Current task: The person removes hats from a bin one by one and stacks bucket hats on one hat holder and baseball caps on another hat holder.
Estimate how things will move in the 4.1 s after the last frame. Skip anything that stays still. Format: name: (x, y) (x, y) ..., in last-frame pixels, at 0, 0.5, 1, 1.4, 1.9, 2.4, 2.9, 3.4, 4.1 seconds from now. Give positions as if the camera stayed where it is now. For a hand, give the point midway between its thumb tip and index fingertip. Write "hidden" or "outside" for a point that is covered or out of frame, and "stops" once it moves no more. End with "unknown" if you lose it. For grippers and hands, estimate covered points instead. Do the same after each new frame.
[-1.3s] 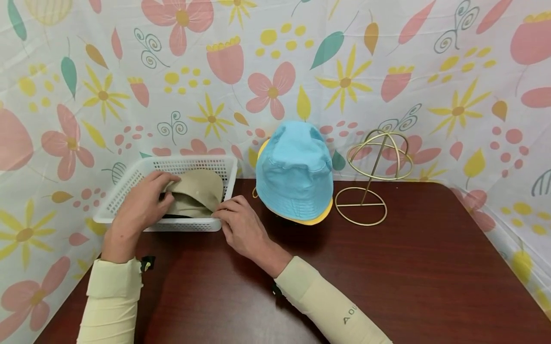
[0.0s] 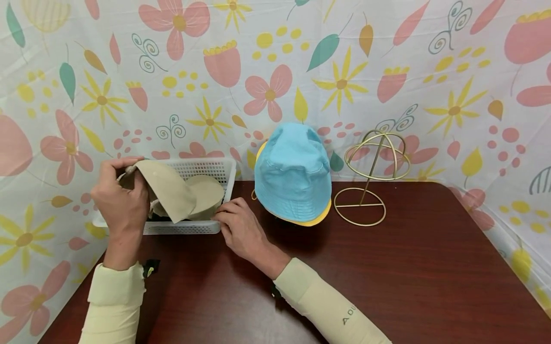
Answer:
beige baseball cap with COLORADO lettering: (173, 191) (169, 189) (171, 190) (180, 201) (214, 210) (232, 201) (242, 191) (250, 186) (274, 174)
left hand: (143, 159) (132, 160) (140, 160) (165, 159) (200, 178) (211, 180) (205, 172) (262, 190) (249, 181)
right hand: (224, 219) (224, 219) (218, 220) (227, 223) (257, 202) (275, 196) (283, 190) (282, 189) (317, 168)

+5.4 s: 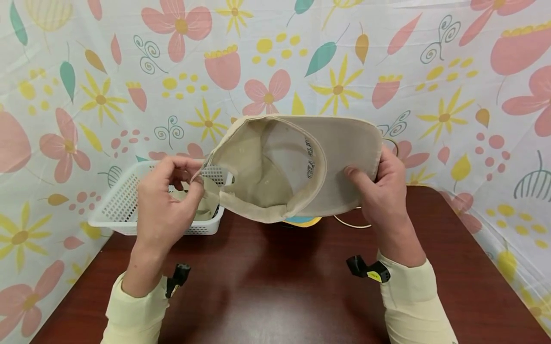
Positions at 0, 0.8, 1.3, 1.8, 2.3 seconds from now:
beige baseball cap with COLORADO lettering: (291, 167) (290, 223) (274, 218) (241, 190) (248, 213)
left hand: (210, 171) (249, 209) (232, 196) (198, 194) (188, 215)
right hand: (358, 158) (337, 190) (320, 205) (287, 208) unknown

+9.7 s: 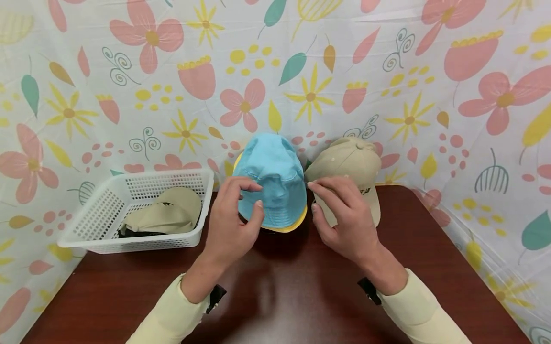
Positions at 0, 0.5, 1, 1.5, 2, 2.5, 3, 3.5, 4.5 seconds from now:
beige baseball cap with black R logo: (167, 213) (167, 213) (167, 213) (167, 213) (167, 213) (161, 209) (163, 208) (164, 206) (143, 197)
left hand: (269, 196) (236, 201) (201, 201) (173, 213) (159, 221) (161, 218) (162, 217) (153, 204) (124, 177)
right hand: (320, 194) (286, 207) (257, 221) (241, 224) (215, 225) (201, 228) (197, 231) stops

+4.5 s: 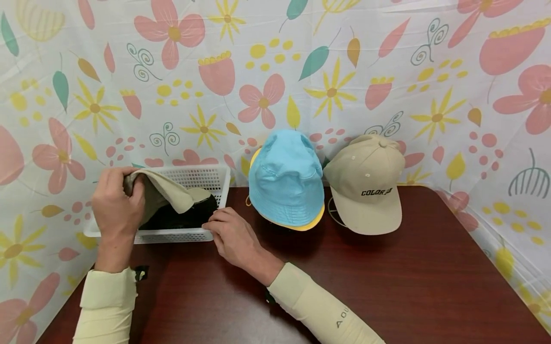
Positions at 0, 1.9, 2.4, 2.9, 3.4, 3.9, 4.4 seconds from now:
beige baseball cap with black R logo: (167, 194) hidden (202, 241) (230, 236) (248, 229) (260, 214) (265, 205)

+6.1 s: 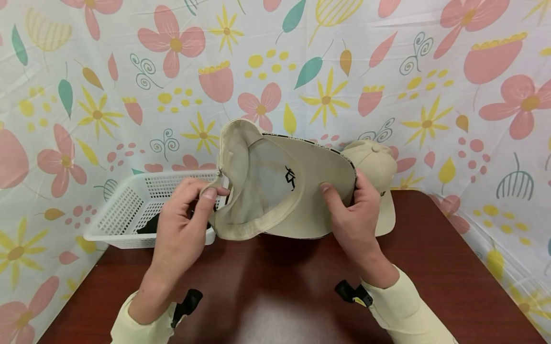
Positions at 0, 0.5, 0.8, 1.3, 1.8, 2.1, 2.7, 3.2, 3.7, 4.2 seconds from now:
beige baseball cap with black R logo: (282, 183) (286, 178) (286, 180) (287, 183) (283, 196) (262, 187) (237, 216) (234, 220) (226, 225) (243, 235)
left hand: (229, 191) (204, 173) (194, 173) (205, 182) (225, 205) (205, 188) (181, 174) (172, 177) (169, 178) (185, 187)
right hand: (335, 176) (351, 169) (352, 168) (350, 172) (335, 191) (325, 222) (257, 284) (232, 300) (297, 244) (312, 201)

